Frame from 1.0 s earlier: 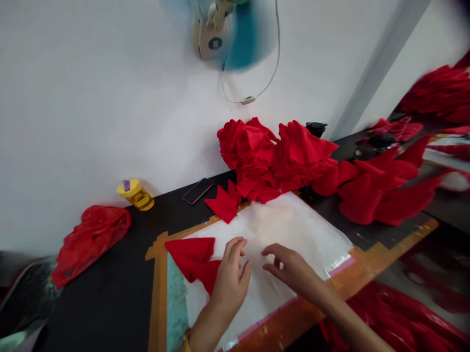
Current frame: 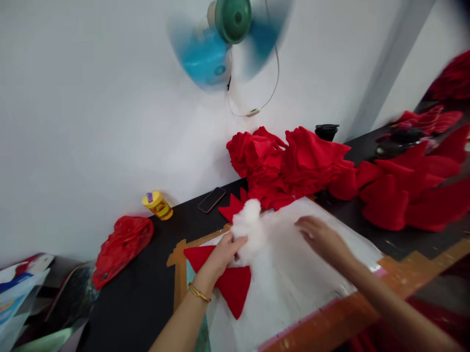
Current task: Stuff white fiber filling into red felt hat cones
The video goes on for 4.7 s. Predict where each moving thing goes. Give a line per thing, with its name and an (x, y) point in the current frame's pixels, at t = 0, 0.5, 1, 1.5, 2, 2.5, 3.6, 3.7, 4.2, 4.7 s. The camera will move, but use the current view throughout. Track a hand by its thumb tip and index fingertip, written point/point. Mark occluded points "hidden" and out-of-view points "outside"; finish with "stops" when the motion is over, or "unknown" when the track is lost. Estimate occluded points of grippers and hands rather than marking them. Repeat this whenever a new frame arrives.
wad of white fiber filling: (250, 229) (264, 240) (269, 244) (271, 239) (267, 239) (266, 242) (268, 253) (267, 252) (258, 241) (260, 252)
left hand: (248, 237)/(248, 239) (253, 247)/(253, 257) (262, 250)/(255, 237) (269, 260)/(262, 240) (254, 254)/(255, 253) (264, 250)/(262, 245) (268, 270)/(264, 242) (271, 270)/(263, 238) (253, 247)/(253, 243) unknown
right hand: (301, 234)/(294, 230) (281, 238)/(281, 237) (284, 238)/(283, 237) (280, 236)/(280, 234) (280, 243)/(278, 238) (275, 249)/(277, 253) (273, 251)/(268, 239) (272, 250)/(268, 241) (301, 214)/(305, 206) (269, 254)/(263, 248)

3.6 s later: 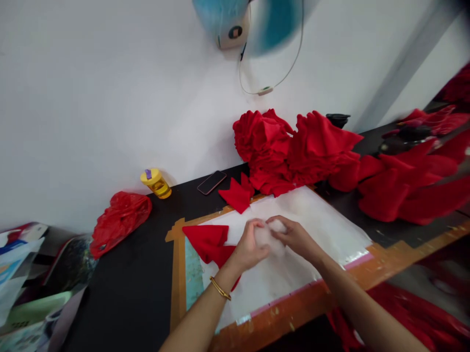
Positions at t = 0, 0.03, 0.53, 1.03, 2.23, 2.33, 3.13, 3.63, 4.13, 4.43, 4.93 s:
wad of white fiber filling: (267, 234) (266, 233) (258, 222) (260, 232) (263, 232) (261, 232) (260, 232) (258, 230) (257, 225) (254, 231) (259, 228)
left hand: (266, 249)/(264, 223) (269, 249)/(263, 220) (253, 227)/(253, 224) unknown
right hand: (273, 231)/(268, 221) (272, 230)/(268, 222) (302, 200)/(306, 193) (268, 234)/(262, 228) (275, 228)/(275, 231) (275, 229)/(274, 230) (273, 232)/(271, 232) (270, 243)/(262, 224) (275, 225)/(273, 217) (263, 237)/(255, 227) (265, 224)/(269, 229)

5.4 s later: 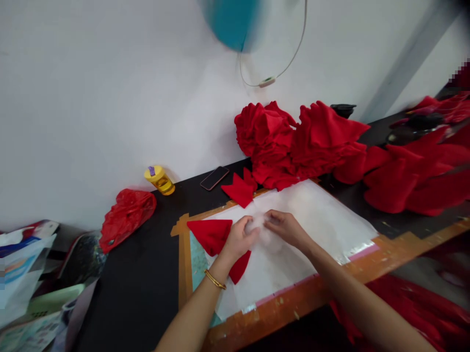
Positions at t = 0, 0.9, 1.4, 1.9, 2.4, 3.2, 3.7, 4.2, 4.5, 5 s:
red felt hat cone: (239, 266) (239, 266) (239, 266) (239, 266) (239, 266) (240, 253) (235, 251) (230, 252) (235, 255) (233, 248)
wad of white fiber filling: (258, 221) (262, 218) (269, 209) (252, 220) (248, 229) (267, 218) (271, 224) (246, 267) (260, 274) (259, 292)
left hand: (256, 230)/(257, 223) (260, 234)/(250, 205) (250, 229)/(261, 219) (258, 221)/(254, 207) (243, 220)/(242, 220) (249, 270)/(245, 251) (235, 258)/(240, 261) (236, 258)/(243, 254) (243, 276)/(251, 270) (258, 282)/(266, 281)
right hand: (264, 222)/(263, 222) (277, 219)/(273, 208) (290, 210)/(286, 206) (266, 214)/(263, 212) (272, 221)/(271, 222) (280, 245)/(267, 232) (276, 237)/(270, 231) (245, 270)/(238, 265) (247, 256)/(253, 267) unknown

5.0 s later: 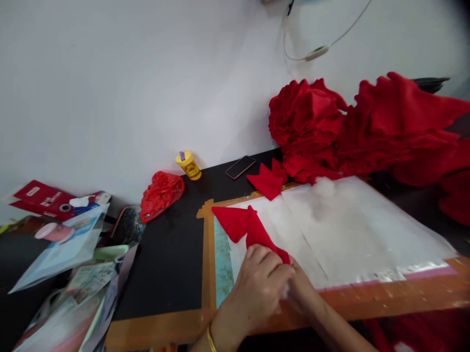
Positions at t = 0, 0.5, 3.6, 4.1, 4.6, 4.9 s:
red felt hat cone: (261, 238) (257, 259) (256, 273) (240, 258) (236, 254) (236, 253)
wad of white fiber filling: (286, 286) hidden hidden hidden (252, 258) hidden
left hand: (286, 276)/(294, 277) (251, 237)/(242, 227) (252, 243)/(247, 238) (222, 235)/(227, 235) (230, 239)/(233, 235) (237, 240)/(240, 239)

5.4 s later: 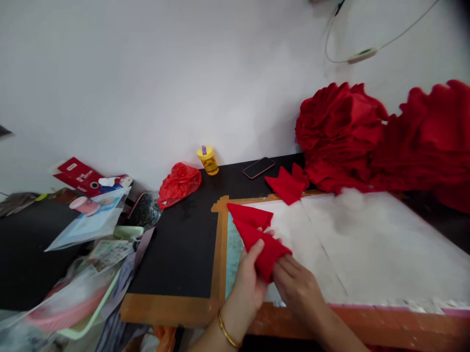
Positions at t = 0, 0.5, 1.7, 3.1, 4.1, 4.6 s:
red felt hat cone: (266, 251) (271, 247) (288, 243) (285, 246) (294, 249) (289, 246)
left hand: (261, 240)/(262, 233) (285, 242)/(265, 224) (302, 261)/(294, 244) (280, 231)/(276, 229) (296, 244)/(294, 244) (291, 243)/(287, 239)
right hand: (278, 270)/(268, 272) (300, 248)/(295, 229) (276, 234)/(270, 241) (320, 249)/(308, 235) (306, 261)/(297, 240) (308, 259)/(301, 248)

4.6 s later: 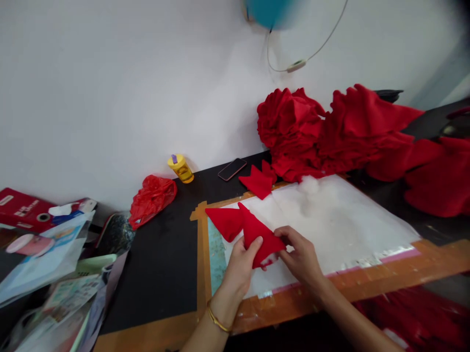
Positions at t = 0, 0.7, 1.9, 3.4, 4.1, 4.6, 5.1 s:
red felt hat cone: (259, 239) (255, 233) (396, 168) (387, 172) stops
small clump of white fiber filling: (310, 190) (310, 190) (310, 190) (296, 218) (283, 214) (284, 219) (281, 218)
left hand: (263, 235)/(262, 232) (260, 235)/(254, 226) (244, 247)/(242, 233) (294, 232)/(293, 216) (269, 209)/(268, 213) (279, 216)/(278, 216) (272, 213)/(270, 216)
right hand: (282, 246)/(274, 237) (279, 251)/(270, 246) (380, 190)/(379, 187) (303, 219)/(303, 222) (299, 213)/(299, 214) (294, 215)/(294, 218) (290, 217)/(285, 214)

